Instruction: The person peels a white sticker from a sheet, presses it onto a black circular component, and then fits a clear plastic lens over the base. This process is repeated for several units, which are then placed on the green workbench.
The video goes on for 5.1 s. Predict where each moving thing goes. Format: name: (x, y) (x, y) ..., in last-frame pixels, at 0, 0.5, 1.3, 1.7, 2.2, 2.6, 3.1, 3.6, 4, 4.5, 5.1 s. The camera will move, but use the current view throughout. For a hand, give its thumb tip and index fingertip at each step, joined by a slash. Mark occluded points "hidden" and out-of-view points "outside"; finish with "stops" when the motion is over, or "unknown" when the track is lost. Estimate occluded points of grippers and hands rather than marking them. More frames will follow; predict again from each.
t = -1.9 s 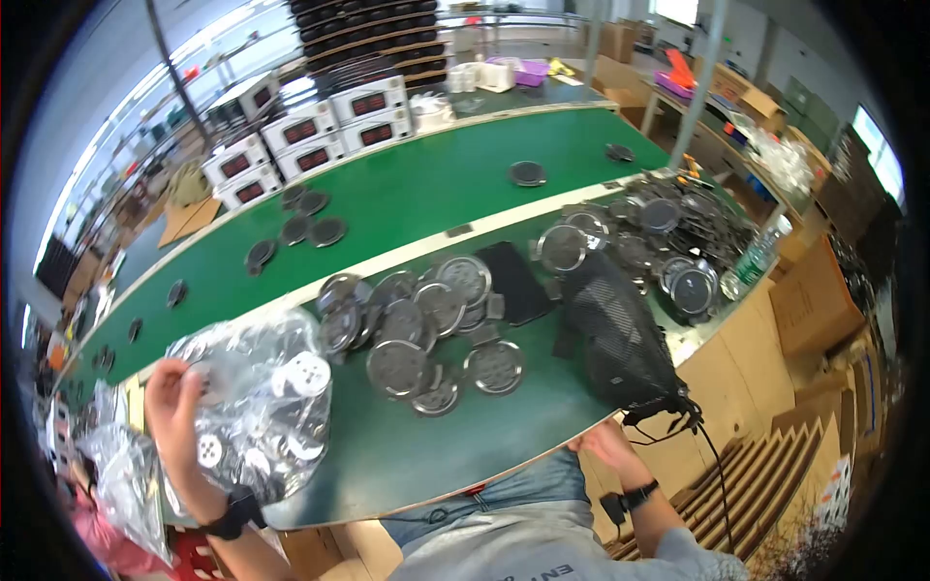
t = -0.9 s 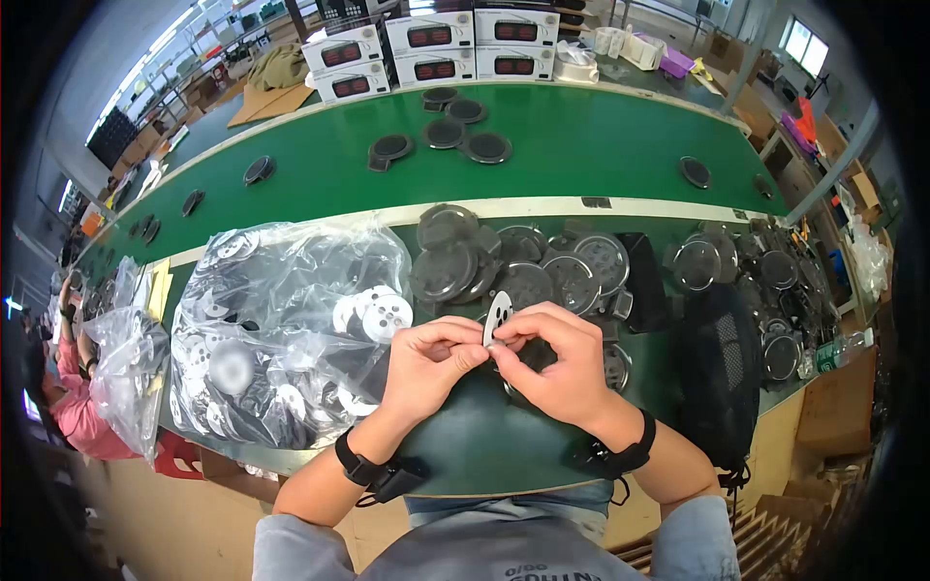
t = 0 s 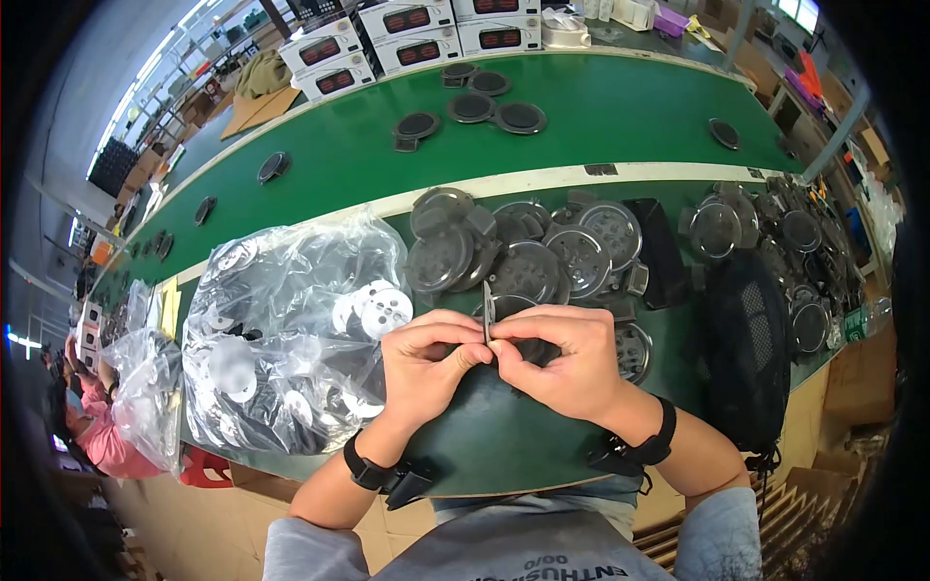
white perforated sticker backing: (490, 308) (498, 307) (491, 318) (487, 317) (502, 309) (446, 388) stops
black round adhesive pad: (485, 308) (424, 337) (488, 331) (499, 335) (442, 312) (453, 343) (481, 331) (401, 390) (438, 333) (417, 350) (430, 326)
smoky clear plastic lens: (439, 261) (439, 261) (439, 261) (439, 261) (439, 261) (439, 261) (440, 255) (406, 293) (451, 300) (436, 312) (457, 325)
left hand: (487, 349)/(483, 338) (486, 346)/(485, 338) (490, 348)/(485, 340) (488, 350)/(481, 338) (407, 304)/(409, 302) (447, 312)/(450, 296) (435, 294)/(427, 267) (391, 283)/(396, 271) (440, 318)/(430, 274) (454, 338)/(426, 265) (483, 370)/(461, 286)
right hand: (504, 345)/(503, 331) (498, 340)/(497, 333) (502, 347)/(504, 335) (502, 346)/(505, 336) (521, 340)/(531, 332) (481, 363)/(496, 328) (514, 333)/(539, 287) (490, 385)/(493, 312) (504, 341)/(503, 279) (499, 348)/(500, 282) (507, 335)/(521, 280)

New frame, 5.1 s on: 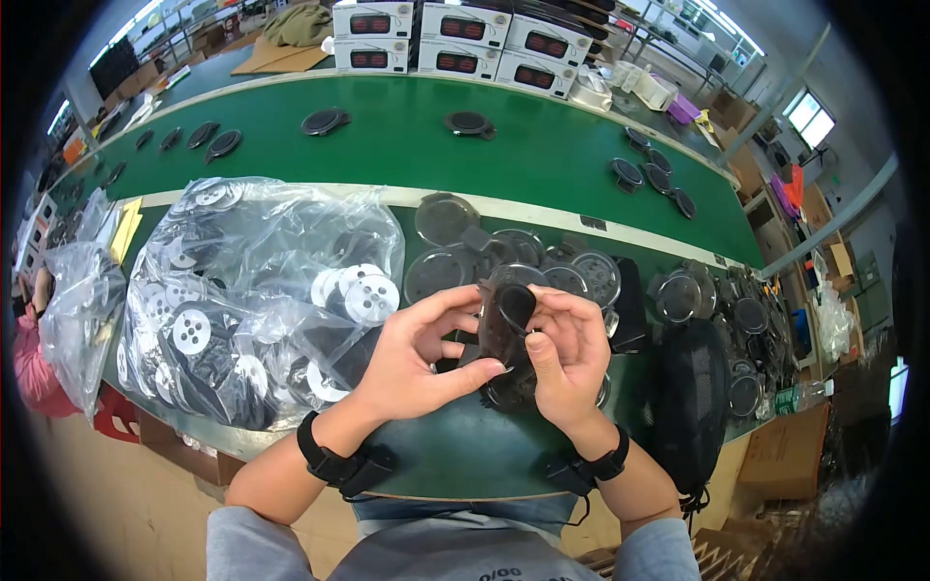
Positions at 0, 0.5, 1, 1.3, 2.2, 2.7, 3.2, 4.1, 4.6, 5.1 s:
black round adhesive pad: (516, 309) (518, 311) (507, 319) (488, 317) (727, 223) stops
smoky clear plastic lens: (501, 320) (503, 321) (503, 315) (491, 313) (727, 223) stops
white perforated sticker backing: hidden hidden hidden hidden hidden hidden (495, 302) (482, 312) (474, 317) (474, 314)
black round adhesive pad: hidden hidden hidden hidden hidden (214, 263) (289, 277) (502, 312) stops
left hand: (494, 369)/(490, 288) (494, 369)/(490, 291) (486, 370)/(488, 291) (479, 344)/(476, 293) (243, 298)/(229, 285) (203, 268)/(205, 253) (502, 347)/(521, 317) (481, 345)/(489, 329) stops
right hand: (523, 341)/(546, 296) (517, 342)/(544, 297) (494, 357)/(526, 302) (496, 347)/(524, 300) (539, 315)/(543, 268) (527, 323)/(520, 295) (543, 316)/(530, 289) (509, 344)/(515, 328) stops

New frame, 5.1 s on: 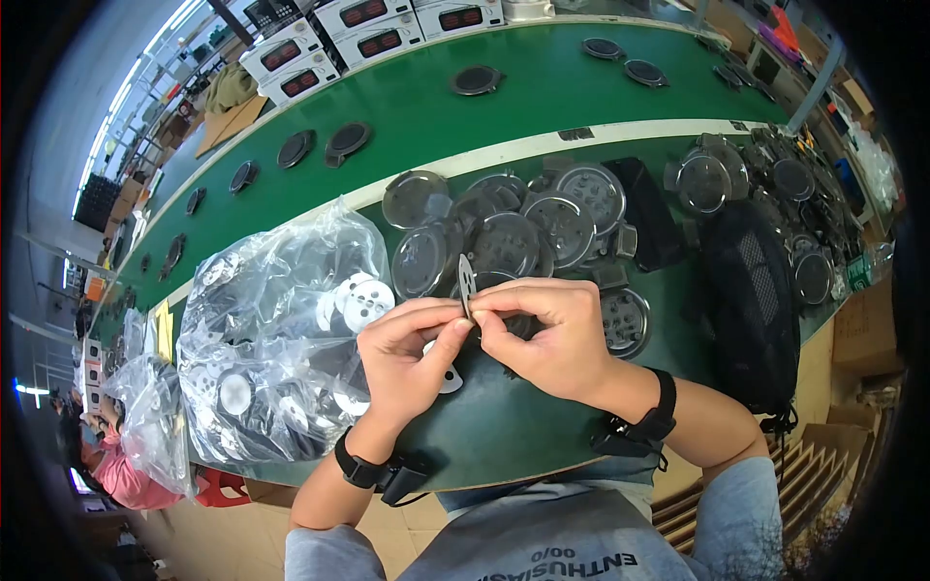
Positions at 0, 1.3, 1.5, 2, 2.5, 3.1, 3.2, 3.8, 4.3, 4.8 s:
white perforated sticker backing: (468, 285) (476, 298) (479, 298) (467, 421) stops
black round adhesive pad: (464, 286) (474, 299) (426, 291) (452, 321) (494, 263) (447, 308) (451, 293) (474, 274) (478, 272) (456, 275)
smoky clear plastic lens: (423, 260) (423, 260) (423, 260) (423, 260) (427, 262) (435, 291) (436, 288) (459, 285) (462, 287) (469, 284)
left hand: (464, 326)/(464, 310) (465, 332)/(466, 321) (399, 291)/(403, 292) (433, 307)/(441, 308) (436, 308)/(392, 245) (420, 305)/(409, 252) (430, 322)/(412, 249) (441, 347)/(411, 265) (444, 352)/(417, 268) (447, 354)/(417, 267)
right hand: (485, 317)/(482, 304) (488, 329)/(496, 317) (494, 320)/(503, 310) (464, 365)/(466, 325) (494, 301)/(503, 250) (459, 362)/(454, 298) (463, 346)/(459, 286) (509, 284)/(482, 238) (500, 286)/(485, 234) (486, 302)/(480, 248)

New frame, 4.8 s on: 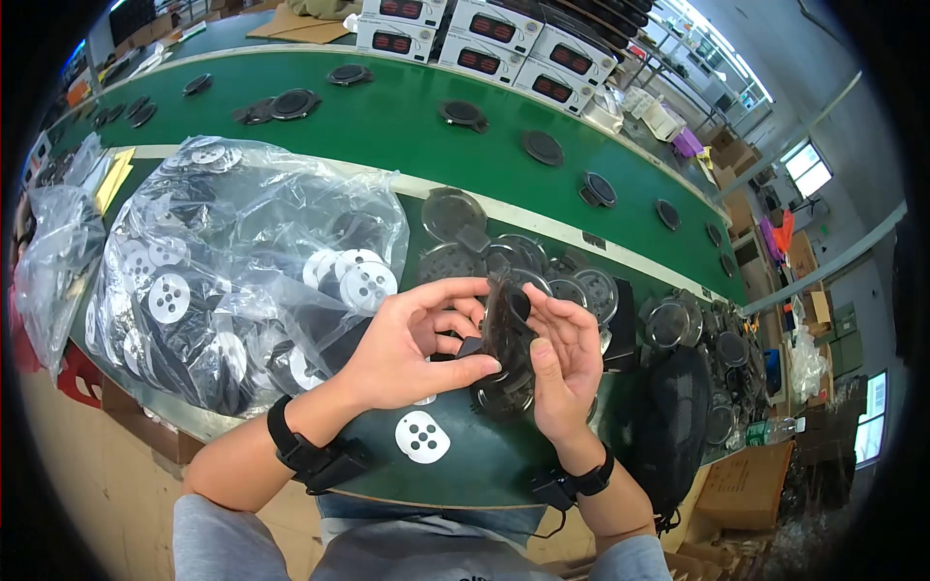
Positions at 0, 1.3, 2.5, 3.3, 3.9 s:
black round adhesive pad: (520, 309) (588, 334) (633, 355) (657, 356) (690, 212)
smoky clear plastic lens: (504, 320) (521, 327) (557, 360) (590, 355) (666, 209)
left hand: (485, 371)/(492, 285) (481, 362)/(484, 288) (489, 378)/(495, 357) (490, 363)/(496, 327) (435, 277)/(433, 234)
right hand: (538, 342)/(550, 299) (483, 369)/(510, 321) (504, 368)/(526, 351) (520, 361)/(528, 356) (585, 313)/(576, 275)

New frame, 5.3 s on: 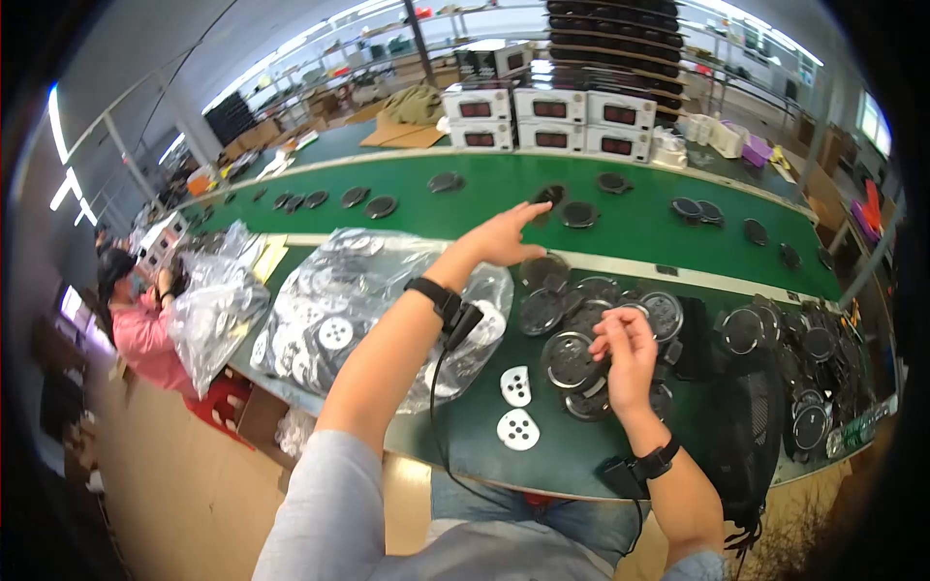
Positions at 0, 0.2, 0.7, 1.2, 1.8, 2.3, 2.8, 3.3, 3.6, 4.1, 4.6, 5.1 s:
black round adhesive pad: hidden hidden (365, 315) (393, 265) hidden hidden (564, 331) stops
round plastic lens with black pad: (548, 198) (720, 240) stops
left hand: (540, 246)/(544, 206) (443, 253)/(438, 245) (364, 329)/(364, 312) (385, 265)/(384, 259) (542, 325)/(553, 318) (553, 350)/(556, 340) (556, 358)/(557, 351) (555, 356)/(554, 348) (556, 356)/(556, 349) (559, 355)/(559, 347) stops
right hand: (612, 319)/(606, 316) (614, 317)/(608, 317) (609, 319)/(602, 321) (592, 331)/(588, 330) (586, 345)/(582, 319) (572, 351)/(579, 337) stops

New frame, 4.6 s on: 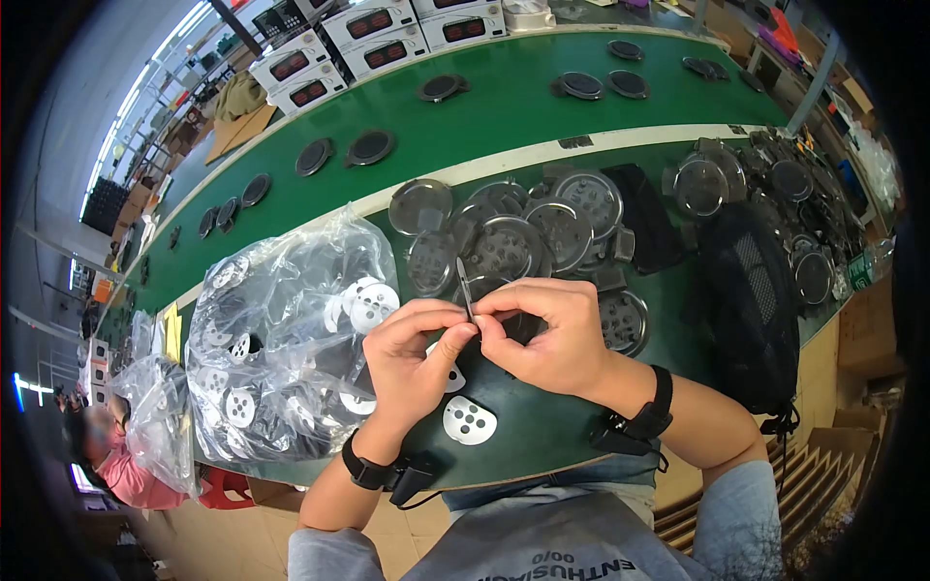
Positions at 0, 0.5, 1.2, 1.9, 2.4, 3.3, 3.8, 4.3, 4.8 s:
white perforated sticker backing: (466, 288) (466, 289) (469, 330) (484, 384) stops
black round adhesive pad: (464, 288) (462, 290) (369, 264) (496, 270) (468, 316) (468, 265) (468, 272) stops
smoky clear plastic lens: (432, 261) (432, 261) (432, 261) (433, 263) (415, 297) (468, 282) (478, 281) stops
left hand: (470, 330)/(466, 319) (470, 330)/(467, 317) (345, 275)/(357, 275) (427, 302)/(424, 258) (402, 296)/(398, 255) (441, 327)/(438, 274) (446, 333)/(441, 280) stops
right hand: (487, 320)/(485, 308) (486, 321)/(484, 309) (484, 347)/(490, 340) (514, 295)/(505, 251) (501, 328)/(457, 282) (502, 294)/(486, 239) stops

